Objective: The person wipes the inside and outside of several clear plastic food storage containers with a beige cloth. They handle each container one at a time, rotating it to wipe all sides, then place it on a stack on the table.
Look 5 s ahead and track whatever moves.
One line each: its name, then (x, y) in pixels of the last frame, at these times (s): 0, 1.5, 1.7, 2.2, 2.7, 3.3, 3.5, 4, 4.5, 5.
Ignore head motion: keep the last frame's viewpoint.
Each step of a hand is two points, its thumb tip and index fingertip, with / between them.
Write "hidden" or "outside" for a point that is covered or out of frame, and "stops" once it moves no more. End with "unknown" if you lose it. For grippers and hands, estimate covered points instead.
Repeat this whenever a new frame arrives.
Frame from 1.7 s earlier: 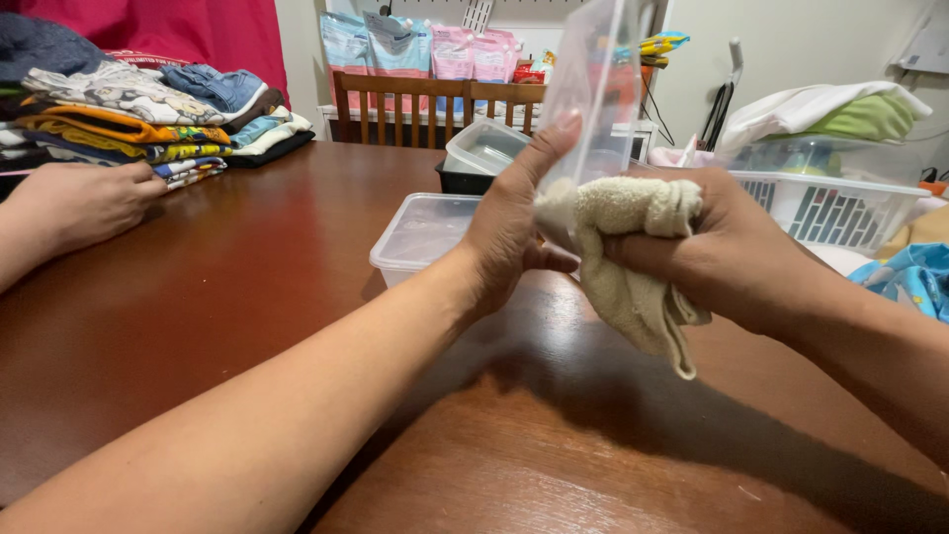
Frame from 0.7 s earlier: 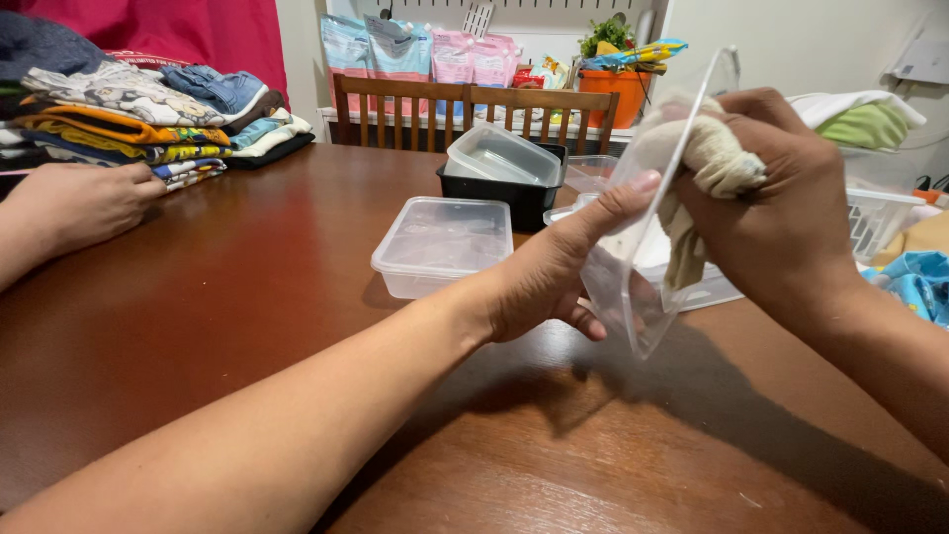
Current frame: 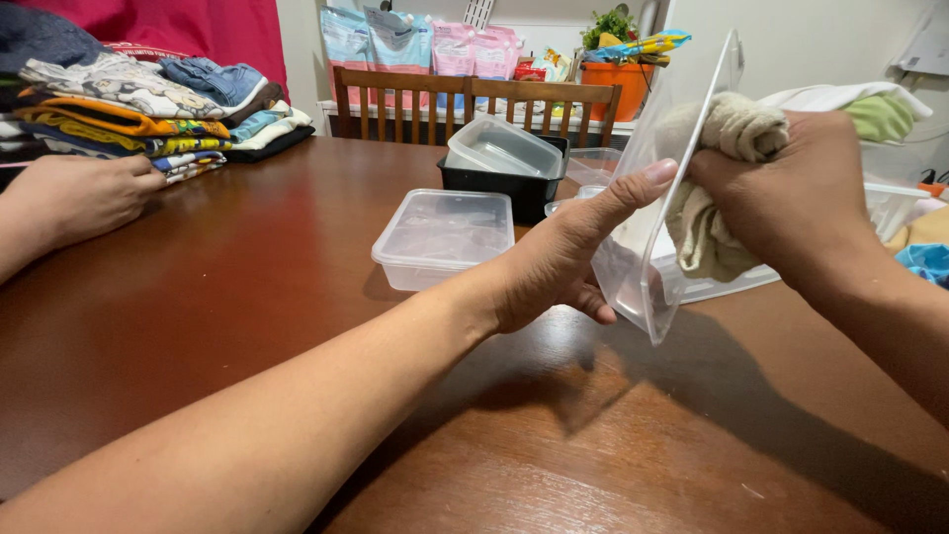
clear plastic food container: (660, 200) (624, 153) (630, 141) (645, 198) (650, 189) (644, 181) (658, 209) (627, 180) (639, 184) (644, 188)
beige cloth: (719, 171) (659, 250) (649, 231) (684, 183) (688, 186) (665, 207) (707, 173) (666, 220) (672, 204) (687, 208)
left hand: (665, 167)/(689, 194) (589, 135)/(627, 180) (579, 132)/(635, 169) (618, 154)/(668, 199) (626, 149)/(672, 209) (605, 142)/(664, 191) (625, 155)/(673, 193) (611, 141)/(657, 192) (621, 143)/(663, 186) (638, 154)/(667, 189)
right hand: (695, 158)/(689, 151) (638, 255)/(608, 252) (632, 230)/(609, 221) (658, 187)/(652, 165) (657, 194)/(667, 154) (634, 220)/(628, 166) (683, 171)/(697, 135) (632, 227)/(633, 204) (640, 201)/(648, 176) (664, 194)/(657, 194)

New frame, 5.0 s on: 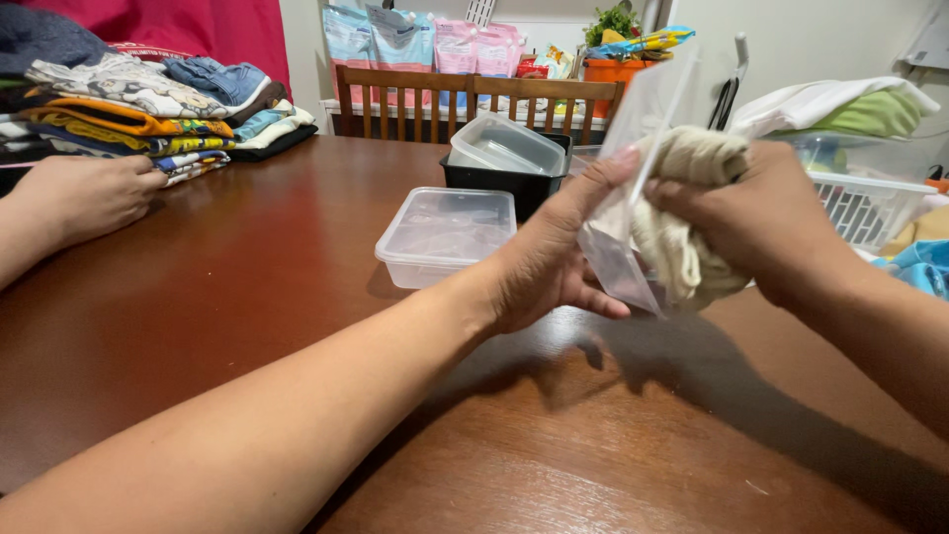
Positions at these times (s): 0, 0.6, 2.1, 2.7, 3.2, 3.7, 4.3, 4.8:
clear plastic food container: (641, 185) (615, 152) (639, 190) (651, 197) (640, 194) (662, 226) (658, 179) (629, 152)
beige cloth: (685, 205) (661, 252) (710, 164) (715, 155) (749, 185) (757, 178) (781, 172) (740, 175)
left hand: (634, 151)/(664, 186) (588, 138)/(633, 187) (591, 119)/(663, 173) (624, 138)/(651, 187) (614, 151)/(639, 184) (591, 136)/(676, 232) (552, 103)/(651, 148) (535, 107)/(644, 160)
right hand: (661, 191)/(655, 191) (616, 248)/(600, 245) (700, 186)/(689, 153) (706, 173)/(696, 134) (742, 171)/(738, 176) (772, 159)/(736, 141) (791, 141)/(739, 129) (760, 130)/(703, 140)

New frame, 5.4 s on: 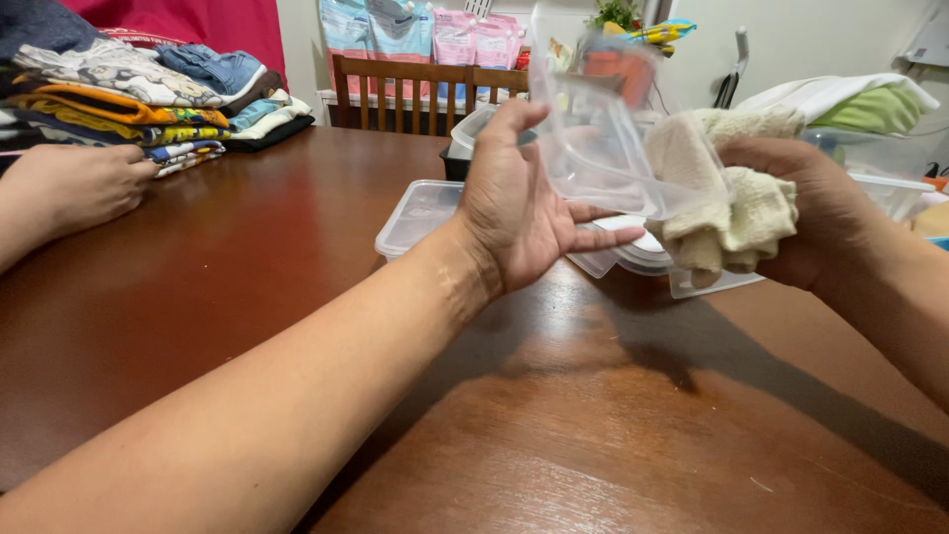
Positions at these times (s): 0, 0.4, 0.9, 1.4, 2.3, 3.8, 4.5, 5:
clear plastic food container: (615, 131) (579, 151) (617, 173) (639, 182) (576, 117) (581, 193) (574, 137) (607, 161)
beige cloth: (719, 193) (694, 211) (720, 196) (751, 155) (691, 201) (721, 175) (723, 175) (753, 168)
left hand: (544, 94)/(610, 118) (499, 83)/(570, 91) (558, 205)/(546, 95) (564, 205)/(558, 104) (562, 152)/(484, 95) (467, 120)/(497, 136) (454, 99)/(484, 111) (480, 106)/(509, 128)
right hand: (721, 145)/(679, 158) (686, 176)/(647, 180) (708, 157)/(682, 173) (738, 118)/(717, 123) (688, 129)/(667, 144) (688, 155)/(688, 143) (690, 136)/(688, 138) (715, 137)/(708, 126)

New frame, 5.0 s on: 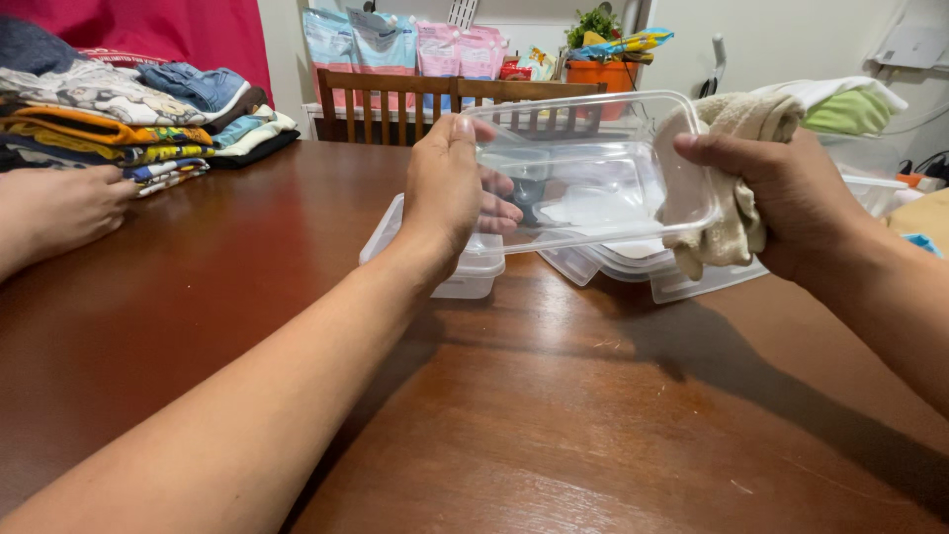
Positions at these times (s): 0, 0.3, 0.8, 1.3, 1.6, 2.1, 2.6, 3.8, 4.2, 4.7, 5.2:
clear plastic food container: (586, 172) (592, 173) (581, 193) (594, 188) (556, 156) (588, 197) (557, 170) (559, 171) (552, 128) (620, 176) (517, 157)
beige cloth: (727, 175) (736, 170) (724, 177) (729, 149) (713, 167) (726, 155) (710, 170) (706, 172) (706, 159) (721, 134) (594, 230)
left hand: (458, 121)/(489, 141) (555, 149)/(505, 71) (594, 299)/(605, 124) (587, 282)/(589, 100) (569, 251)/(546, 84) (584, 290)/(597, 114) (564, 252)/(545, 96) (562, 255)/(542, 100) (571, 213)/(506, 50) (637, 175)/(562, 115) (466, 91)/(568, 135)
right hand: (688, 146)/(683, 135) (692, 150)/(696, 137) (681, 168)/(680, 142) (730, 86)/(710, 102) (711, 111)/(688, 130) (741, 99)/(730, 131) (710, 115)/(689, 123) (690, 116)/(674, 122) (684, 118)/(677, 122) (687, 119)/(674, 101) (578, 279)/(566, 222)

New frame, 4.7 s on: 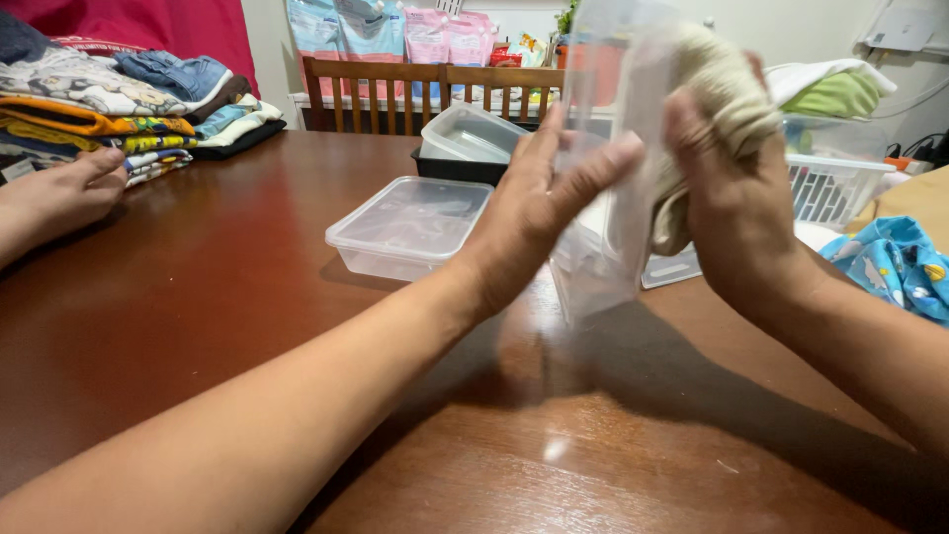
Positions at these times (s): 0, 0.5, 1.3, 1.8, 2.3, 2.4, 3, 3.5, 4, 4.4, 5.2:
clear plastic food container: (611, 163) (506, 145) (566, 194) (529, 166) (585, 208) (583, 210) (536, 187) (538, 179) (582, 208) (558, 203) (541, 176)
beige cloth: (712, 119) (584, 217) (661, 149) (595, 215) (724, 106) (723, 108) (610, 206) (606, 205) (716, 121) (651, 153) (570, 254)
left hand: (628, 160)/(552, 103) (453, 76)/(559, 123) (550, 123)/(611, 203) (489, 107)/(584, 128) (559, 132)/(631, 220) (564, 128)/(637, 223) (502, 107)/(610, 172) (513, 104)/(604, 144) (575, 133)/(633, 217) (539, 127)/(601, 212) (518, 117)/(598, 169)
right hand: (678, 103)/(664, 86) (569, 268)/(556, 209) (652, 163)/(658, 131) (567, 249)/(560, 188) (709, 119)/(715, 88) (709, 119)/(710, 88) (579, 238)/(569, 188) (576, 245)/(572, 195) (698, 129)/(699, 93) (631, 169)/(625, 129) (535, 293)/(525, 228)

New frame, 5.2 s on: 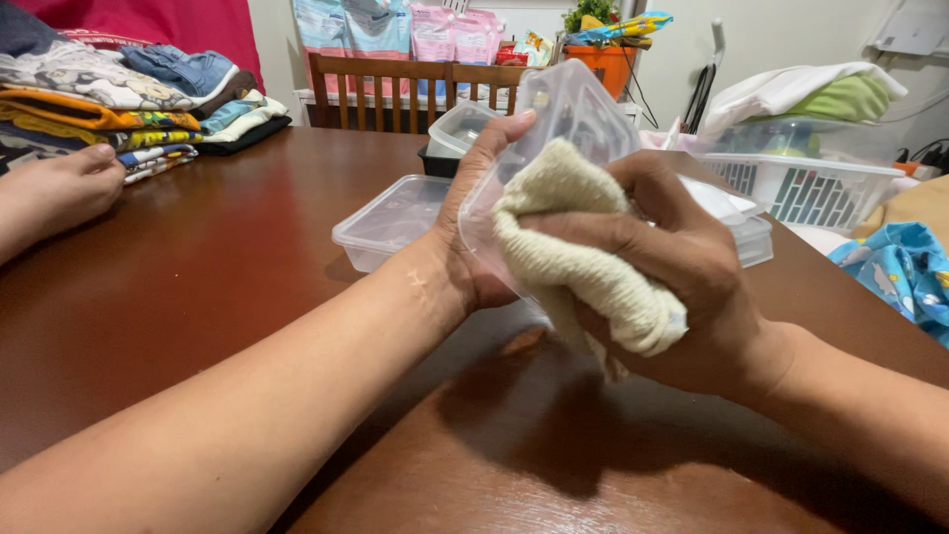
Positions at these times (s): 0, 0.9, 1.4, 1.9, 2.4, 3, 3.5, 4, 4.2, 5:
clear plastic food container: (549, 171) (577, 212) (524, 173) (566, 218) (588, 228) (537, 168) (562, 182) (578, 205) (581, 213) (518, 157)
beige cloth: (578, 249) (684, 145) (574, 245) (648, 170) (685, 155) (570, 261) (616, 226) (708, 125) (707, 133) (583, 216)
left hand: (527, 111)/(607, 164) (563, 136)/(628, 219) (488, 108)/(581, 146) (547, 132)/(613, 206) (568, 143)/(641, 232) (506, 112)/(596, 168) (534, 119)/(623, 156) (564, 126)/(632, 211) (565, 128)/(636, 214) (464, 95)/(561, 131)
right hand: (542, 288)/(534, 222) (668, 156)/(672, 128) (540, 286)/(532, 217) (631, 197)/(626, 132) (672, 165)/(672, 135) (542, 312)/(521, 241) (573, 260)/(571, 201) (700, 130)/(704, 105) (699, 137)/(704, 114) (545, 288)/(560, 164)

